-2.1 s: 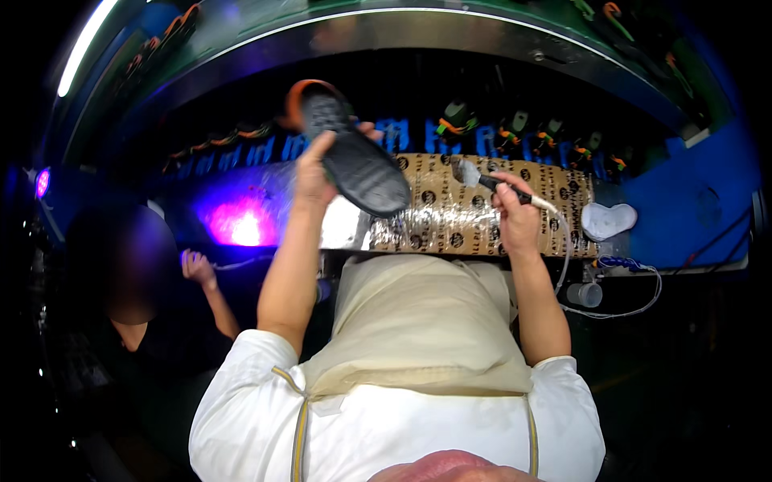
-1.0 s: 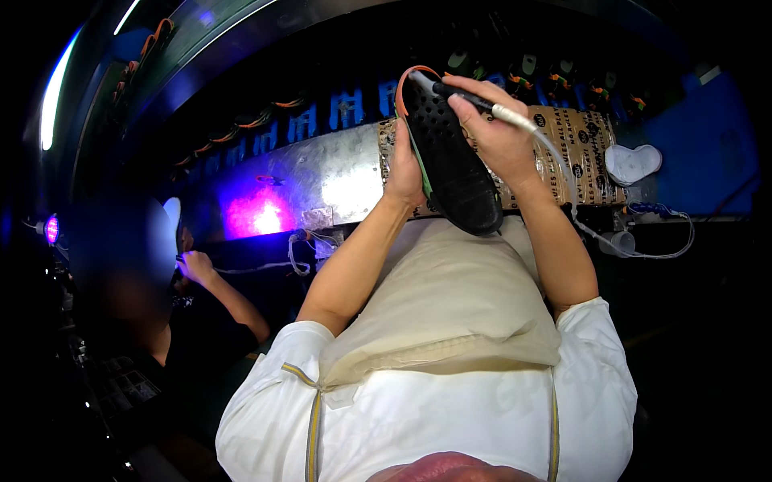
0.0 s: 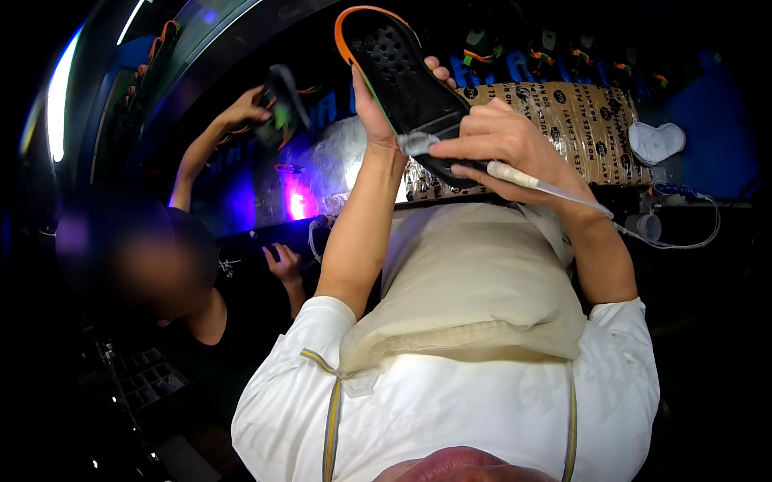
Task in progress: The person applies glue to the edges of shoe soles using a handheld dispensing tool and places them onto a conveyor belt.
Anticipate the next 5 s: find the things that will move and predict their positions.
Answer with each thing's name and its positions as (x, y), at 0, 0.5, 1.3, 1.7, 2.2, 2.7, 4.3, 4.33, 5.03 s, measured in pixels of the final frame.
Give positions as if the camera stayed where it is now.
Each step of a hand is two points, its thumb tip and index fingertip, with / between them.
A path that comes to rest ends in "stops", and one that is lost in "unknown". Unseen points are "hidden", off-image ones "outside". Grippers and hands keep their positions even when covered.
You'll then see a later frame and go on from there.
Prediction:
glue brush with tube: (468, 161) (493, 153) (508, 161) (506, 175) (505, 157) (524, 133) (515, 139) stops
black sole with orange heel: (408, 94) (413, 68) (488, 72) (480, 88) (448, 95) (257, 4) outside stops
black sole with orange heel: hidden hidden hidden hidden hidden hidden (166, 40) (166, 41) (175, 58)
left hand: (348, 61)/(421, 50) (329, 10)/outside outside/(522, 29) (505, 21)/(518, 48) (465, 24)/(483, 37) outside (168, 62)/(169, 55) (169, 61)/(170, 55) (179, 66)/(170, 66)
right hand: (460, 171)/(442, 156) (482, 172)/(461, 146) (491, 181)/(473, 153) (495, 189)/(475, 168) (490, 170)/(471, 149) (515, 144)/(509, 121) (508, 142)/(506, 125) stops

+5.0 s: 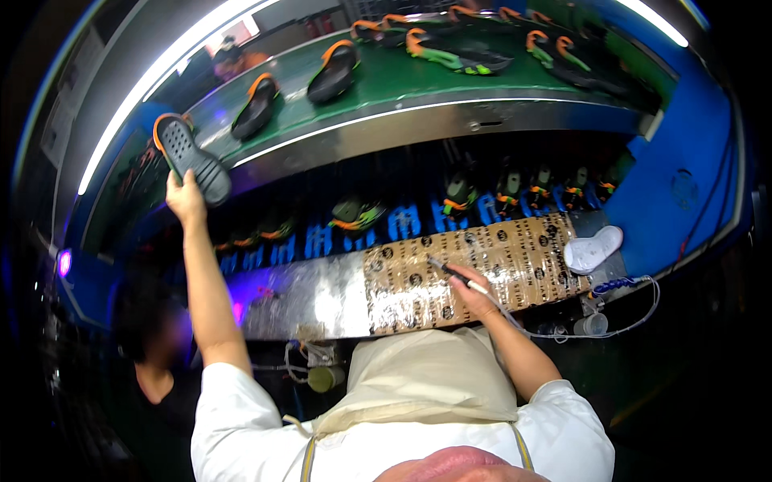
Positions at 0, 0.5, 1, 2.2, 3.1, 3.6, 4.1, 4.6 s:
glue brush with tube: (458, 276) (452, 261) (415, 258) (409, 265) (413, 312) (424, 298) (435, 305) (445, 311)
black sole with orange heel: (191, 158) (380, 272) (415, 278) (393, 267) (350, 230) (381, 234) (425, 230) (422, 243)
left hand: (192, 169)/(185, 163) (331, 257)/(372, 245) (370, 259)/(403, 248) (344, 240)/(388, 230) (298, 196)/(346, 189) (333, 157)/(398, 168) (415, 163)/(440, 179) (429, 186)/(436, 208)
right hand: (452, 280)/(450, 266) (450, 263)/(444, 253) (402, 261)/(399, 248) (398, 280)/(385, 264) (404, 324)/(387, 310) (411, 321)/(398, 308) (422, 323)/(402, 308) (431, 324)/(414, 312)

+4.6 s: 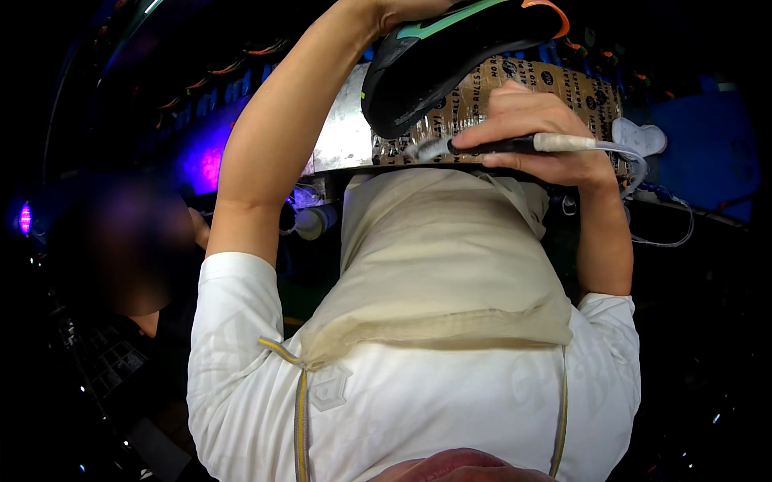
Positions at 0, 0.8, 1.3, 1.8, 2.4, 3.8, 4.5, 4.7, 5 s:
glue brush with tube: (504, 145) (534, 102) (519, 117) (509, 116) (508, 118) (460, 59) (446, 55) (469, 37) (461, 57)
black sole with orange heel: (456, 58) outside hidden outside outside hidden hidden hidden hidden
black sole with orange heel: hidden hidden hidden hidden outside (435, 103) (426, 83) (430, 87) (416, 78)
right hand: (480, 158)/(460, 137) (525, 111)/(520, 88) (505, 118)/(501, 102) (505, 121)/(503, 106) (501, 119)/(501, 103) (440, 60)/(434, 48) (430, 59)/(416, 35) (441, 54)/(431, 29) (438, 74)/(429, 52)

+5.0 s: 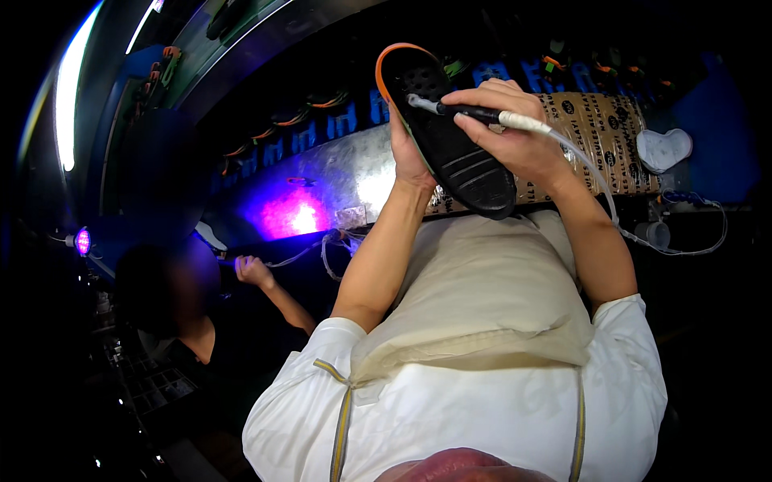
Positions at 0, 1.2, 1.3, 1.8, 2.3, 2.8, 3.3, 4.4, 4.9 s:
glue brush with tube: (475, 112) (494, 185) (509, 208) (526, 199) (529, 189) (541, 171) (557, 137) stops
black sole with orange heel: (445, 133) (422, 103) (431, 109) (502, 91) (499, 112) (484, 125) (459, 130) (215, 16) (202, 31)
left hand: (384, 99)/(433, 82) (332, 17)/(428, 6) (357, 0)/outside (501, 4)/(524, 40) (524, 46)/(513, 74) (503, 65)/(495, 85) (447, 85)/(467, 99) (178, 76)/(226, 5) (231, 19)/(225, 24)
right hand: (458, 132)/(447, 112) (482, 205)/(465, 184) (488, 219)/(469, 201) (508, 207)/(486, 184) (522, 204)/(501, 184) (531, 191)/(511, 168) (549, 150)/(535, 124) (551, 132)/(548, 118) (549, 134)/(546, 120)

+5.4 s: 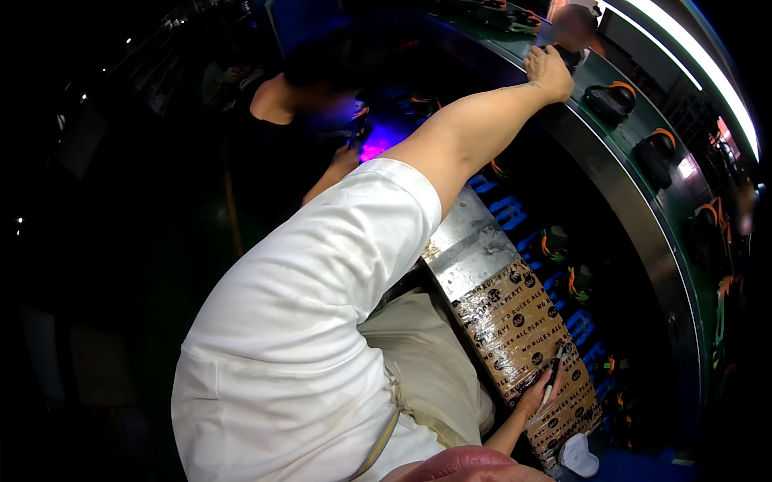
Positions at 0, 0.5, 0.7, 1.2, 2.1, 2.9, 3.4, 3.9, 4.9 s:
glue brush with tube: (554, 371) (554, 373) (554, 373) (548, 378) (552, 375) (574, 336) (571, 338) (549, 333) (540, 355)
black sole with orange heel: hidden hidden hidden (507, 23) (512, 195) (525, 328) (528, 316) (531, 311) (559, 269)
left hand: (563, 77)/(544, 53) (571, 78)/(550, 59) (571, 65)/(545, 47) (496, 35)/(482, 15) (479, 142)/(487, 118) (527, 276)/(551, 310) (528, 265)/(554, 298) (529, 255)/(558, 288) (553, 202)/(596, 264)
right hand: (552, 371)/(561, 362) (552, 372)/(563, 364) (551, 372)/(561, 364) (546, 375)/(555, 369) (548, 370)/(558, 364) (568, 326)/(572, 316) (559, 334)/(567, 319) (540, 331)/(550, 313) (531, 353)/(543, 336)

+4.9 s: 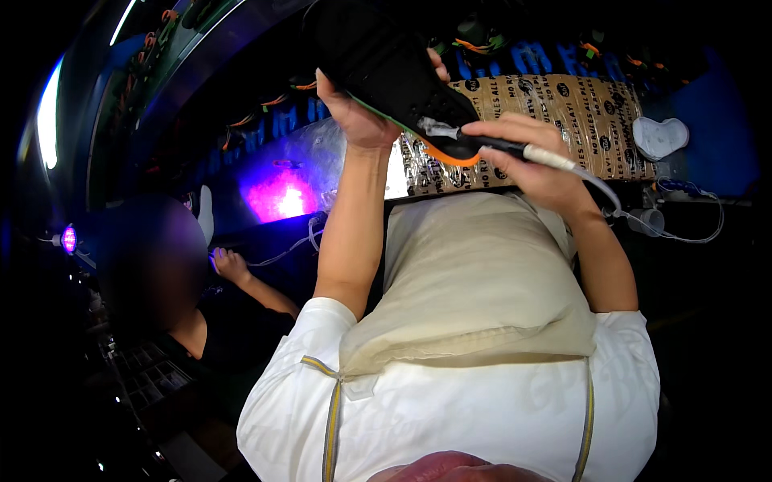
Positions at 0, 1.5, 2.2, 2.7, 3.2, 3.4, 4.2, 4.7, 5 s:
glue brush with tube: (497, 143) (555, 131) (523, 174) (522, 197) (567, 164) (587, 156) (538, 171) (575, 118) (544, 123)
black sole with orange heel: (392, 80) (465, 74) (479, 91) (508, 108) (494, 102) (487, 94) (486, 119) (441, 76) (424, 146)
left hand: (303, 69)/(406, 27) outside (473, 8)/(500, 44) (556, 49)/(528, 79) (534, 25)/(511, 60) (513, 12)/(496, 51) (522, 48)/(524, 83) (383, 38)/(445, 33) (355, 132)/(407, 140)
right hand: (489, 152)/(473, 130) (550, 128)/(535, 106) (518, 185)/(501, 169) (513, 181)/(473, 157) (548, 151)/(529, 137) (563, 139)/(545, 119) (524, 190)/(502, 164) (566, 125)/(559, 97) (554, 148)/(537, 130)

